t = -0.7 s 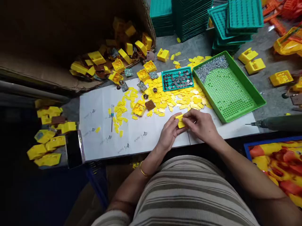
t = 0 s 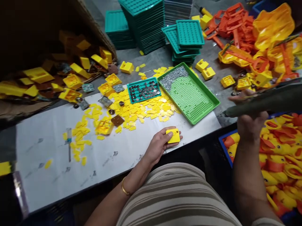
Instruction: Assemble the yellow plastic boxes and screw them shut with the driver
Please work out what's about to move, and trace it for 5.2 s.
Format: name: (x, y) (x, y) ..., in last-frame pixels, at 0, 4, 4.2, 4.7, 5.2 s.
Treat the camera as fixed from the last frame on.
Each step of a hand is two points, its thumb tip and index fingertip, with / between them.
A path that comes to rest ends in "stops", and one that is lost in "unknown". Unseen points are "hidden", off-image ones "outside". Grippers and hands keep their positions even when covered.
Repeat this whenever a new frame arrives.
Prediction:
yellow plastic box housing: (104, 127) (105, 128) (105, 129) (116, 135) (142, 145)
electric screwdriver: (267, 103) hidden (203, 122) stops
small brown and green circuit board: (118, 121) (118, 121) (118, 121) (131, 126) (144, 132)
left hand: (174, 132)/(175, 128) (112, 132)/(104, 121) (112, 133)/(106, 123) (118, 136)/(124, 132) (150, 150)/(150, 140)
right hand: (237, 109)/(235, 95) (167, 137)/(161, 129) (118, 106)/(113, 105) (135, 115)/(132, 117) (160, 133)/(159, 130)

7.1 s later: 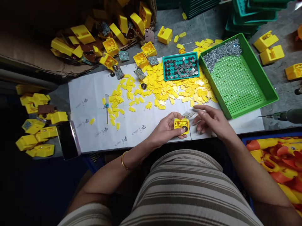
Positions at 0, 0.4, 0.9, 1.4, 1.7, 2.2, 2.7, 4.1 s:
yellow plastic box housing: (182, 126) (184, 132) (180, 130) (179, 123) (177, 121) (176, 117) (173, 120) (182, 131)
small brown and green circuit board: (188, 115) (194, 115) (191, 115) (182, 111) (179, 109) (175, 101) (176, 106) (182, 114)
left hand: (190, 131)/(181, 121) (190, 138)/(189, 126) (187, 136)/(185, 124) (180, 124)/(180, 116) (178, 123)/(178, 113) (179, 123)/(174, 111) (184, 122)/(173, 113) (183, 128)/(185, 123)
right hand: (196, 112)/(192, 109) (193, 118)/(192, 114) (191, 120)/(189, 115) (194, 117)/(190, 115) (187, 127)/(182, 121) (186, 127)/(182, 119) (195, 120)/(194, 117) (190, 112)/(185, 112)

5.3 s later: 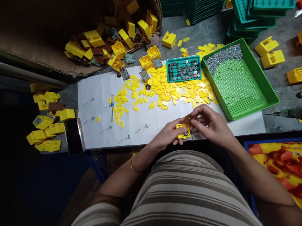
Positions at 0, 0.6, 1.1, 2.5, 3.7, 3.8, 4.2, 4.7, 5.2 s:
yellow plastic box housing: (183, 131) (183, 124) (182, 127) (183, 128) (181, 130) (182, 130) (183, 130) stops
small brown and green circuit board: (188, 118) (183, 138) (184, 142) (185, 140) stops
left hand: (189, 128)/(191, 124) (181, 121)/(187, 114) (183, 133)/(189, 117) (181, 134)/(189, 117) (183, 134)/(187, 116) (182, 134)/(188, 117) (183, 137)/(190, 118) (183, 134)/(190, 118) (182, 132)/(190, 116)
right hand: (190, 123)/(192, 116) (189, 140)/(183, 137) (190, 145)/(183, 142) (195, 146)/(188, 142) (196, 146)/(187, 143) (197, 145)/(186, 142) (197, 148)/(184, 144) (197, 144)/(185, 143) (198, 147)/(185, 143)

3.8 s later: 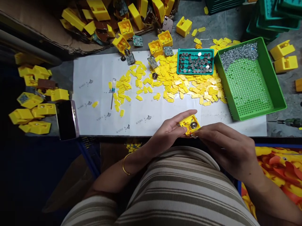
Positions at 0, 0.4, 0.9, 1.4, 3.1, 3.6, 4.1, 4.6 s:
yellow plastic box housing: (190, 125) (191, 125) (193, 124) (193, 124) (195, 121) (190, 120) (203, 115) (215, 119)
electric screwdriver: (294, 123) (294, 123) (294, 123) (294, 123) (294, 123) (294, 123) outside hidden
small brown and green circuit board: (194, 135) (192, 134) (193, 133) (195, 134) (196, 125) (191, 120) (203, 116) (215, 119)
left hand: (190, 128)/(197, 111) (191, 132)/(200, 114) (192, 128)/(199, 113) (191, 126)/(199, 111) (200, 131)/(200, 112) (195, 120)/(193, 111) (208, 115)/(205, 108) (220, 120)/(216, 115)
right hand: (206, 141)/(197, 137) (205, 144)/(192, 138) (206, 140)/(194, 138) (207, 143)/(194, 138) (203, 124)/(199, 127) (205, 127)/(199, 121) outside outside

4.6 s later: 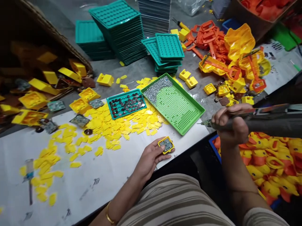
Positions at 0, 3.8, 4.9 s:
yellow plastic box housing: (166, 145) (146, 145) (132, 144)
electric screwdriver: (257, 123) (224, 117) (224, 117)
left hand: (167, 146)/(166, 139) (142, 148)/(147, 134) (130, 149)/(134, 133)

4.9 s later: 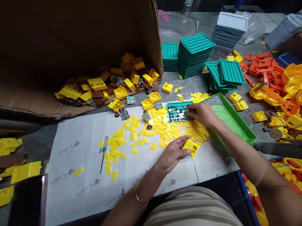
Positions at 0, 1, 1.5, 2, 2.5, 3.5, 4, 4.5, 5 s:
yellow plastic box housing: (191, 148) (177, 136) (177, 135) (179, 136) (177, 134) (180, 137) (177, 150) (172, 152) (185, 146)
small yellow battery cover: hidden hidden hidden hidden hidden hidden (195, 129) (187, 131) (194, 146)
left hand: (193, 152)/(191, 138) (181, 137)/(179, 129) (181, 138)/(178, 129) (180, 137)/(179, 130) (177, 135)/(178, 129) (180, 139)/(180, 130) (178, 149)/(178, 143) (174, 153)/(170, 143) (179, 144)/(181, 139)
right hand: (188, 113)/(185, 112) (183, 135)/(182, 136) (183, 134)/(182, 136) (186, 118)/(185, 118) (182, 132)/(180, 132) (184, 142)/(179, 131) (185, 130)/(181, 128) (179, 131)/(176, 129) (193, 145)/(192, 142)

